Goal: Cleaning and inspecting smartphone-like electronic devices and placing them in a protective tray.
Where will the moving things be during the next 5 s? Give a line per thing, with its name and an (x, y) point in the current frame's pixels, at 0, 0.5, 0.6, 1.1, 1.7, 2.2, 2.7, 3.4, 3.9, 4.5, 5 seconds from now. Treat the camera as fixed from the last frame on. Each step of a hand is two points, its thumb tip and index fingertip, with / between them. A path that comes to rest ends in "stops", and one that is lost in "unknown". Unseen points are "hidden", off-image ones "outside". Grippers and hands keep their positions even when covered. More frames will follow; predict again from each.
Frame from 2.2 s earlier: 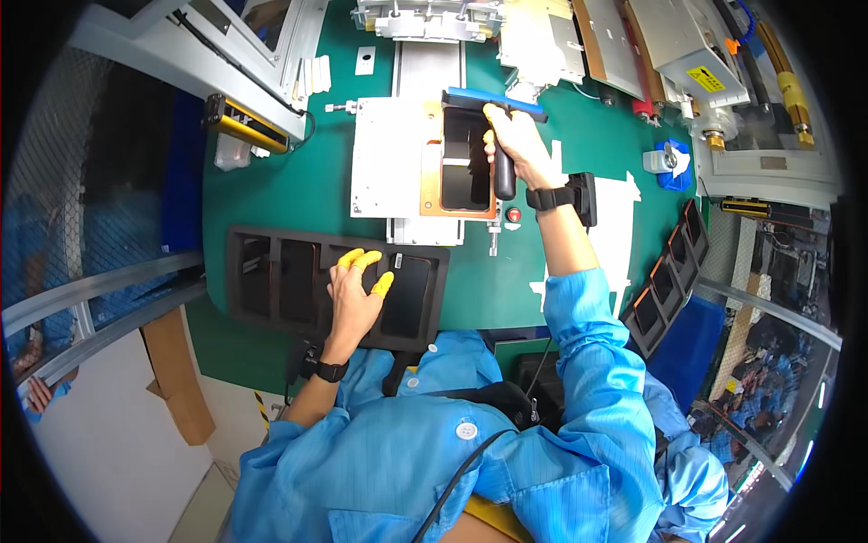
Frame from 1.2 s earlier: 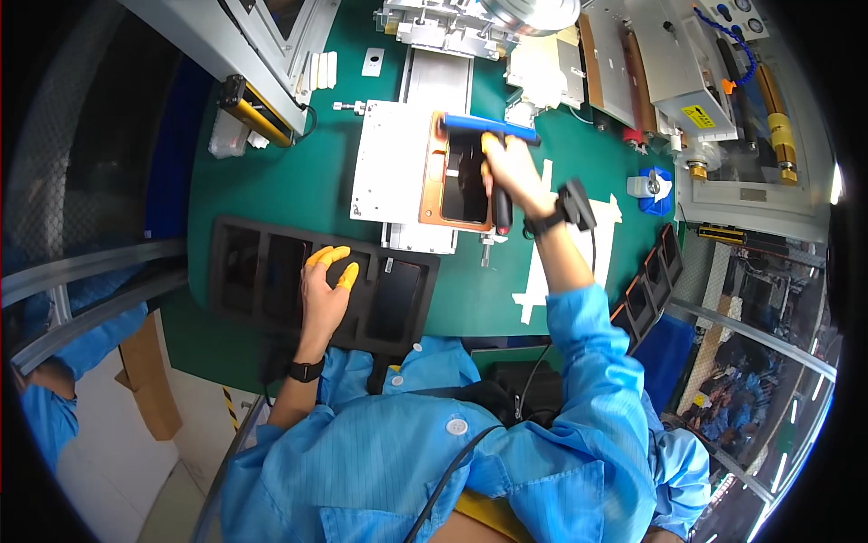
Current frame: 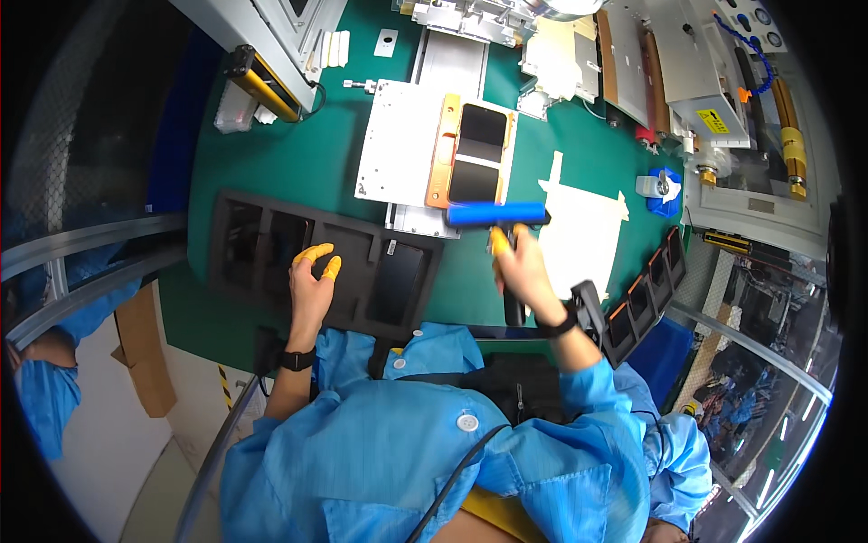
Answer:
blue lint roller with black handle: (500, 227) (578, 243) (597, 238) (582, 248) (555, 276) (555, 276) (555, 276) (555, 276) (546, 273) (526, 128) (518, 124)
black foam tray: (325, 265) (325, 265) (325, 265) (321, 268) (325, 262) (376, 278) (386, 280) stops
black smartphone with orange edge: (477, 155) (477, 155) (477, 155) (477, 155) (477, 155) (477, 155) (477, 155) (430, 147) (435, 192) (367, 263) (364, 280)
black smartphone with orange edge: (283, 254) (283, 254) (283, 254) (283, 254) (283, 254) (283, 254) (361, 258) (492, 163) (483, 159) stops
left hand: (336, 264)/(329, 249) (361, 284)/(352, 272) (367, 286)/(356, 274) (358, 280)/(354, 271) (286, 299)/(275, 291) (337, 327)/(347, 327) (378, 195)/(381, 183) (426, 147)/(418, 130) (432, 202)/(414, 153) (362, 268)/(350, 238) (362, 282)/(349, 255)
right hand: (496, 237)/(502, 239) (577, 240)/(574, 244) (598, 236)/(592, 242) (577, 243)/(575, 245) (426, 281)/(446, 260) (410, 288)/(410, 274) (359, 280)/(367, 268) (505, 162)/(514, 157) (551, 270)/(557, 285) (525, 120)/(520, 144) (516, 114)/(512, 144)

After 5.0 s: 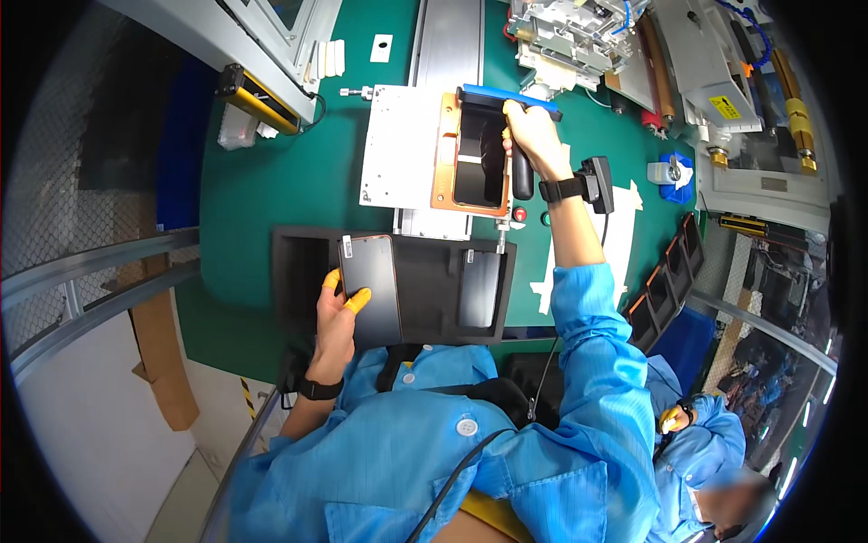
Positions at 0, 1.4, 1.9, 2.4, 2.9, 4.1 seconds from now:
blue lint roller with black handle: (511, 115) (563, 275) stops
black smartphone with orange edge: (370, 289) (405, 285) (421, 280) stops
left hand: (368, 291)/(354, 266) (401, 294)/(385, 265) (443, 345)/(452, 330) (439, 346)/(445, 339) (440, 367)/(454, 360) (416, 324)/(418, 315)
right hand: (507, 105)/(507, 136) (569, 266)/(569, 262) (535, 322)/(525, 247) (435, 329)/(460, 290) (500, 312)/(457, 295) (406, 356)/(429, 284)

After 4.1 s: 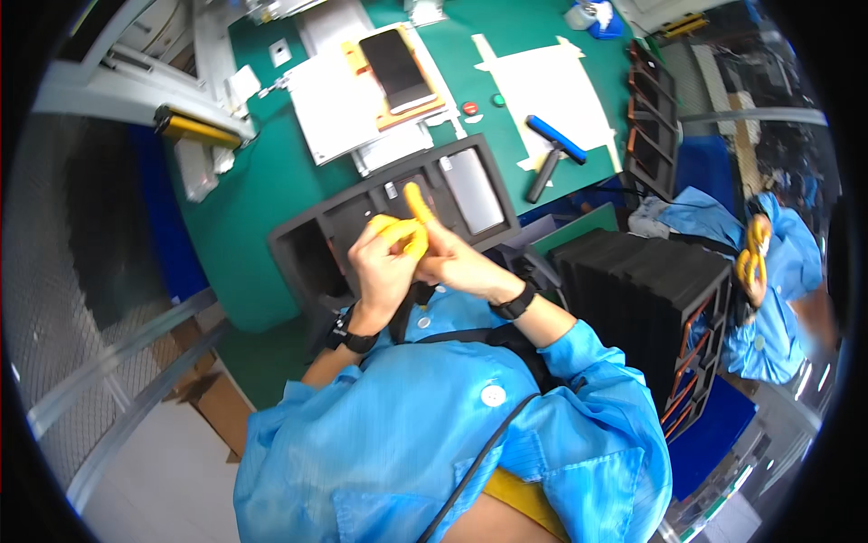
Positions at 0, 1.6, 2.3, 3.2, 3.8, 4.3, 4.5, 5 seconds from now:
left hand: (418, 236)/(414, 225) (344, 213)/(339, 212) (346, 206)/(340, 199) (413, 185)/(408, 185) (421, 199)/(415, 195) (433, 195)/(428, 191) (433, 191)/(429, 188) (436, 188)/(430, 182)
right hand: (423, 272)/(412, 194) (404, 274)/(360, 246) (729, 116)/(727, 109) (590, 40)/(591, 38) (569, 30)/(575, 31) (584, 31)/(586, 35) (579, 33)/(582, 35) (591, 30)/(596, 36)

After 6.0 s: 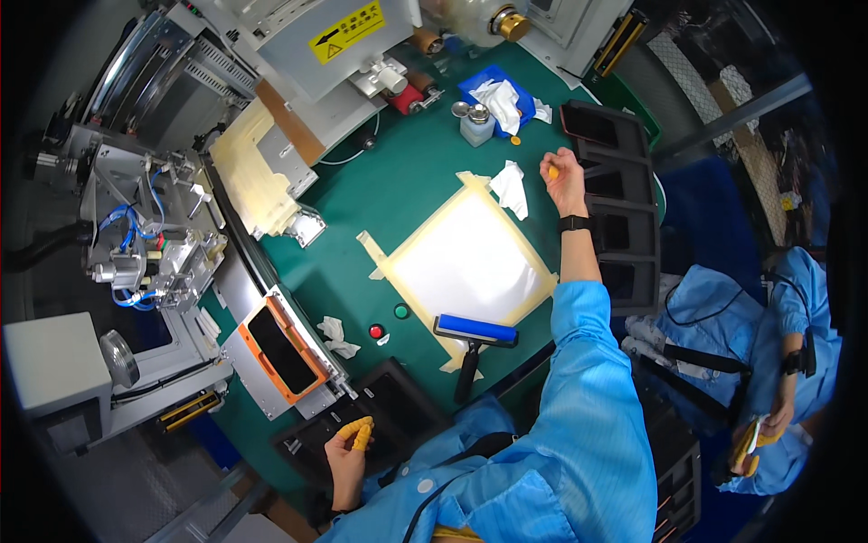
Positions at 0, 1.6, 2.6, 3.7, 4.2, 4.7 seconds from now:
white wiping cloth: (510, 189) (517, 107) stops
left hand: (367, 429)/(367, 420) (311, 450)/(312, 437) (328, 526)/(330, 519) (330, 465)/(334, 454) (320, 457)/(328, 450) (308, 466)/(311, 456)
right hand: (556, 155)/(554, 154) (325, 443)/(328, 438) (329, 520)/(340, 526) (329, 469)/(304, 449) (339, 465)/(313, 459) (325, 489)/(320, 479)

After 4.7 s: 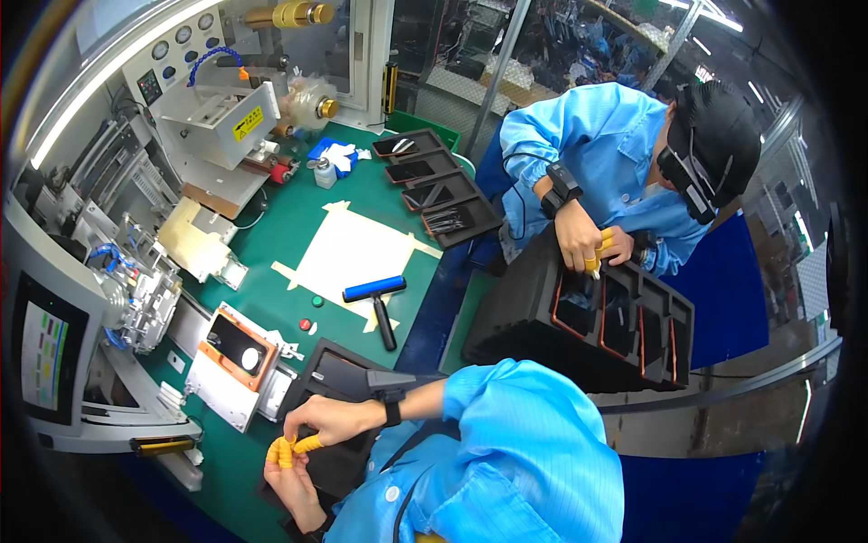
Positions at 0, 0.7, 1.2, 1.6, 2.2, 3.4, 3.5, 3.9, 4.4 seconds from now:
left hand: (284, 446)/(284, 439) (298, 430)/(304, 417) (290, 442)/(300, 439) (278, 433)/(292, 433) (259, 442)/(266, 429) (309, 421)/(298, 414) (319, 419)/(308, 411) (287, 435)/(289, 426) (291, 441)/(287, 429)
right hand: (302, 446)/(293, 434) (310, 420)/(312, 425) (316, 449)/(300, 447) (299, 443)/(293, 436) (319, 462)/(268, 443) (296, 362)/(284, 382) (292, 365)/(278, 387) (299, 417)/(286, 411) (303, 425)/(281, 410)

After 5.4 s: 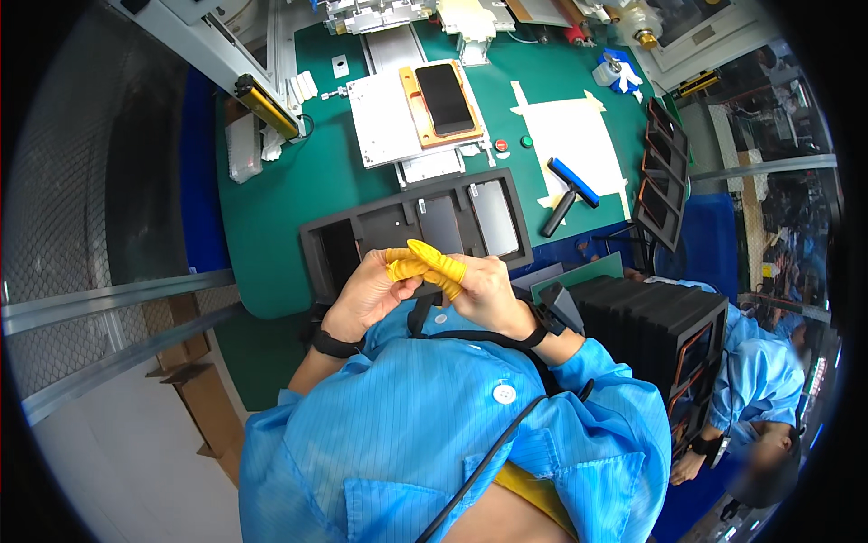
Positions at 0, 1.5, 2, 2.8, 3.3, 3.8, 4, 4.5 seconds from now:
left hand: (411, 258)/(426, 255) (461, 179)/(474, 180) (460, 189)/(466, 184) (462, 235)/(468, 218) (468, 216)/(471, 206) (486, 197)/(498, 201) (475, 209)/(478, 205) (429, 224)/(433, 216)
right hand: (446, 284)/(427, 253) (460, 217)/(460, 149) (500, 189)/(473, 171) (498, 236)/(480, 244) (513, 206)/(486, 192) (485, 216)/(468, 164) (506, 155)/(502, 138) (473, 139)/(478, 134)

